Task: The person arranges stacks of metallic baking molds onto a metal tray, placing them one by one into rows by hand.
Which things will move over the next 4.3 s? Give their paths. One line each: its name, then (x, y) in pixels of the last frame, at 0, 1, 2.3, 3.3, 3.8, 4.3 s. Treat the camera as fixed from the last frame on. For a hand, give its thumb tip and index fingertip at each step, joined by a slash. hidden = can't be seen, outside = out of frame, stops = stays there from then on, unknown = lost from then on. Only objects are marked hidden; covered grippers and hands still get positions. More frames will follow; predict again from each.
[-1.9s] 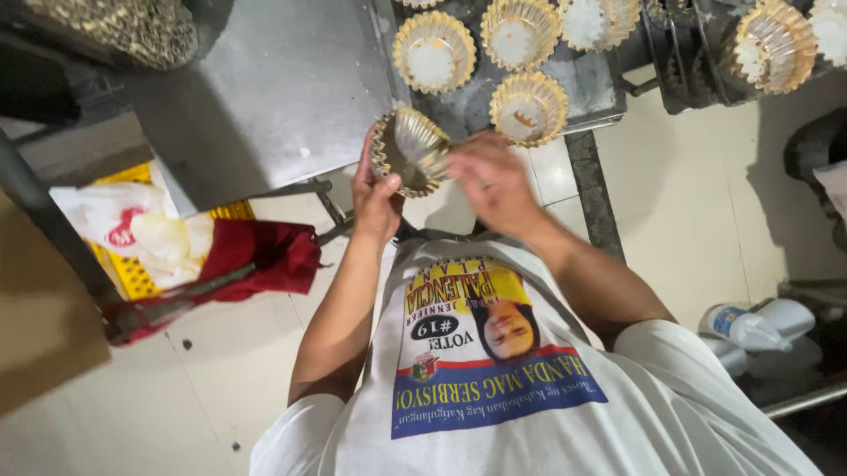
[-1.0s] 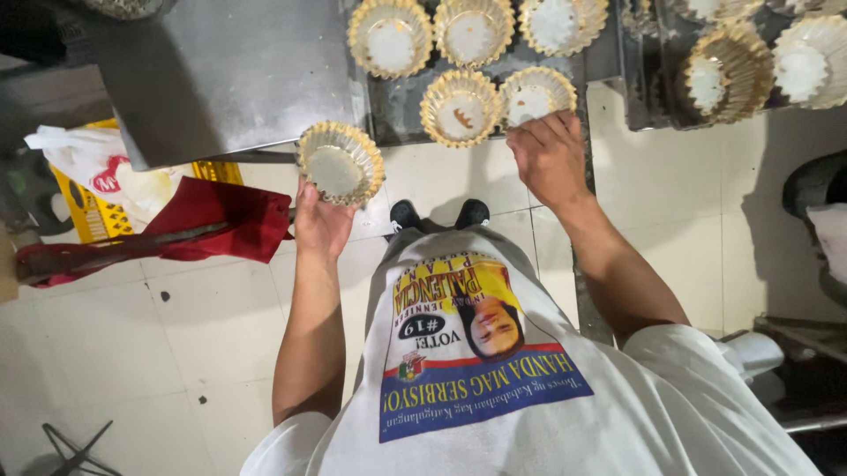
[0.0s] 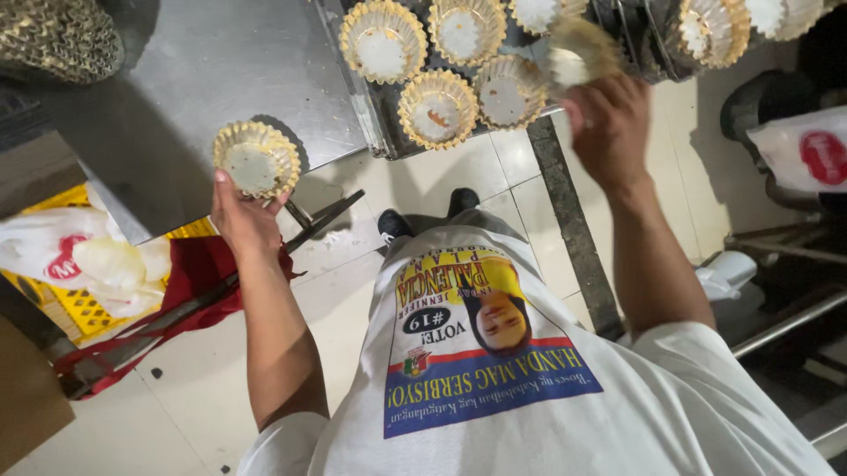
fluted metal mold with brown mark: (438, 108) (414, 118) (428, 122) (454, 105) (730, 10) (730, 10)
fluted metal mold: (510, 91) (488, 98) (512, 102) (536, 77) (609, 63) hidden
fluted metal mold: (580, 56) (559, 72) (605, 70) (620, 35) (688, 23) hidden
fluted metal mold: (384, 41) (372, 40) (398, 29) (428, 22) outside outside
fluted metal mold: (466, 28) (461, 22) (488, 13) (507, 0) outside hidden
fluted metal mold: (545, 8) outside outside outside outside hidden
dark metal baking tray: (457, 59) (472, 36) outside (517, 21) (578, 11) hidden
left hand: (216, 175)/(230, 160) (378, 174)/(363, 161) (386, 171)/(380, 145) (433, 151)/(428, 133) (436, 161)/(418, 134) (341, 214)/(319, 199)
right hand: (566, 103)/(562, 104) (580, 103)/(577, 96) (609, 99)/(599, 83) (633, 61)/(624, 44) (694, 56)/(700, 46) (348, 169)/(324, 155)

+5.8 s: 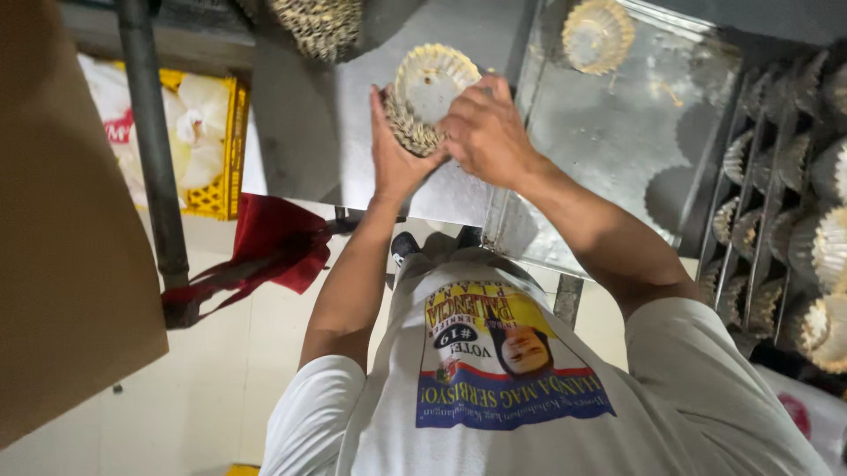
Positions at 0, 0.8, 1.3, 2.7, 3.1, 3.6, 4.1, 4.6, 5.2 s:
stack of fluted metal molds: (426, 106) (405, 81) stops
fluted metal mold: hidden (550, 156) (685, 79) (685, 79) (685, 79) (685, 79) hidden hidden hidden
fluted metal mold: hidden hidden (521, 148) hidden (770, 98) (770, 98) hidden hidden hidden
fluted metal mold: hidden hidden hidden (487, 173) (550, 124) (564, 115) stops
fluted metal mold: hidden hidden hidden hidden (458, 173) (537, 168) (633, 133) stops
fluted metal mold: hidden hidden hidden hidden hidden (488, 182) (541, 183) (710, 147) (703, 144)
fluted metal mold: hidden hidden hidden hidden hidden hidden hidden (541, 196) (675, 206)
left hand: (455, 149)/(368, 89) (463, 195)/(458, 145) (488, 177)/(465, 139) (490, 197)/(482, 160) (465, 188)/(445, 157) (498, 204)/(474, 162) (538, 209)/(520, 165) (524, 193)/(530, 185) (551, 198)/(548, 195)
right hand: (449, 146)/(445, 126) (567, 191)/(568, 196) (582, 133)/(594, 113) unknown

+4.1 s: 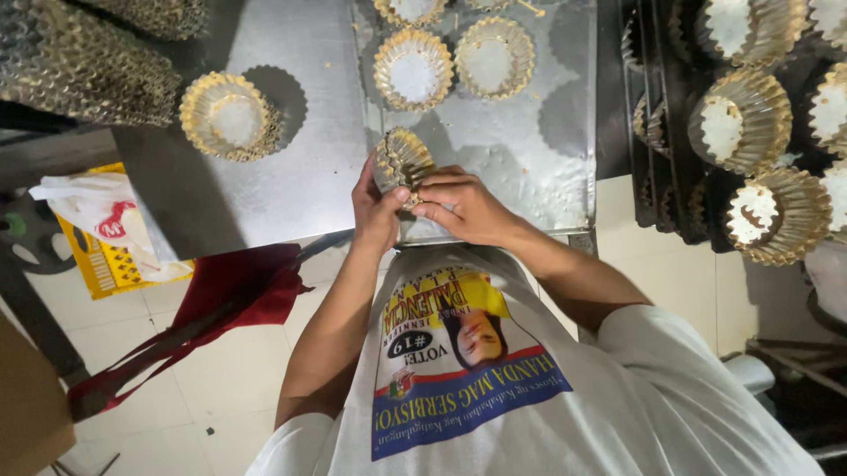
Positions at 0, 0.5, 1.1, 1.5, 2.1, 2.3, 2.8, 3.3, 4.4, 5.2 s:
stack of fluted metal molds: (228, 116) (228, 116) (228, 116) (228, 116) (270, 210) (316, 244) (388, 291) (345, 280) (341, 223) (363, 243)
fluted metal mold: (404, 159) (581, 44) (572, 44) (572, 44) hidden hidden hidden hidden hidden hidden
fluted metal mold: hidden (424, 166) (561, 126) (556, 143) stops
fluted metal mold: hidden hidden hidden hidden (295, 192) (341, 231) (640, 422) (461, 203) (476, 159) (476, 159)
fluted metal mold: hidden hidden hidden hidden hidden hidden hidden (347, 281) (397, 174) (397, 174)
fluted metal mold: hidden hidden hidden hidden hidden hidden hidden hidden (358, 208) (560, 212)
left hand: (405, 188)/(387, 144) (393, 174)/(412, 158) (420, 170)/(433, 161) (288, 227)/(299, 207) (251, 228)/(278, 171) (294, 261)/(324, 192) (369, 311)/(377, 259) (304, 308)/(335, 257) (330, 250)/(319, 183) (352, 274)/(346, 211)
right hand: (421, 210)/(419, 198) (558, 87)/(560, 78) (544, 183)/(544, 160) (267, 175)/(237, 144) (280, 267)/(273, 246) (321, 295)/(319, 281) (642, 379)/(636, 364) (464, 255)/(463, 248) (369, 270)/(369, 245) (371, 299)/(370, 277)

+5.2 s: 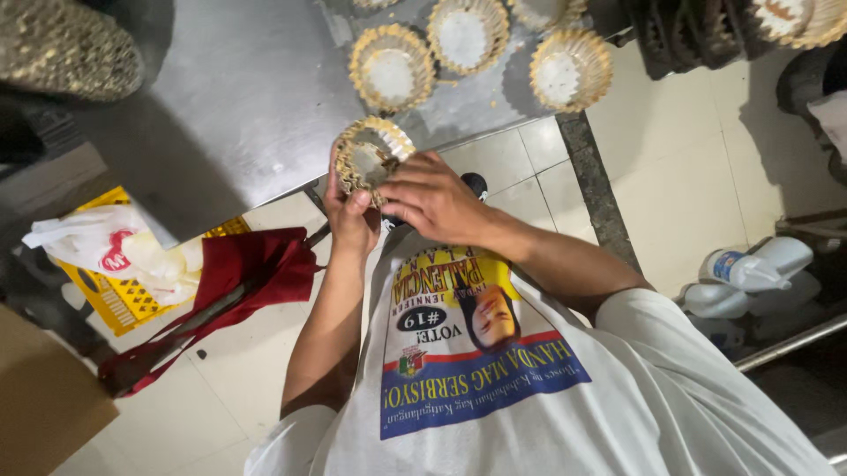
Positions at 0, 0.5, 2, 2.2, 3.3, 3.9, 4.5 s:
silver metal baking tray: (463, 56) (463, 56) (459, 53) (455, 28) outside outside hidden
stack of fluted metal molds: (369, 161) (322, 191) hidden hidden hidden hidden hidden
fluted metal mold: (467, 32) (467, 32) (467, 29) (464, 38) outside outside hidden
fluted metal mold: (392, 67) (392, 67) (383, 52) (379, 54) outside outside hidden
fluted metal mold: (570, 70) (570, 70) (562, 78) (555, 96) outside outside hidden
fluted metal mold with crumbs: (376, 152) (402, 134) (402, 134) (392, 140) (791, 59) outside hidden
fluted metal mold: hidden (331, 183) (466, 117) (458, 126) outside outside hidden
left hand: (365, 195)/(342, 140) (310, 217)/(306, 170) (366, 172)/(361, 159) (358, 170)/(361, 162) (647, 147)/(650, 115) (714, 50)/(718, 40) (425, 197)/(406, 186)
right hand: (392, 214)/(386, 189) (366, 217)/(365, 188) (587, 99)/(587, 87) (581, 116)/(579, 89) outside outside (573, 167)/(562, 157)

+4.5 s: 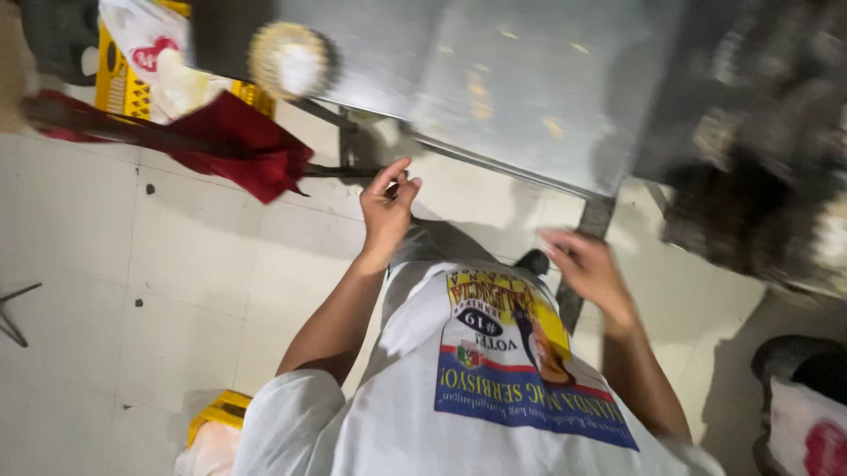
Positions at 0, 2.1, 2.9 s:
left hand: (417, 182)/(410, 162) outside (333, 10)/outside
right hand: (549, 253)/(547, 240) outside outside

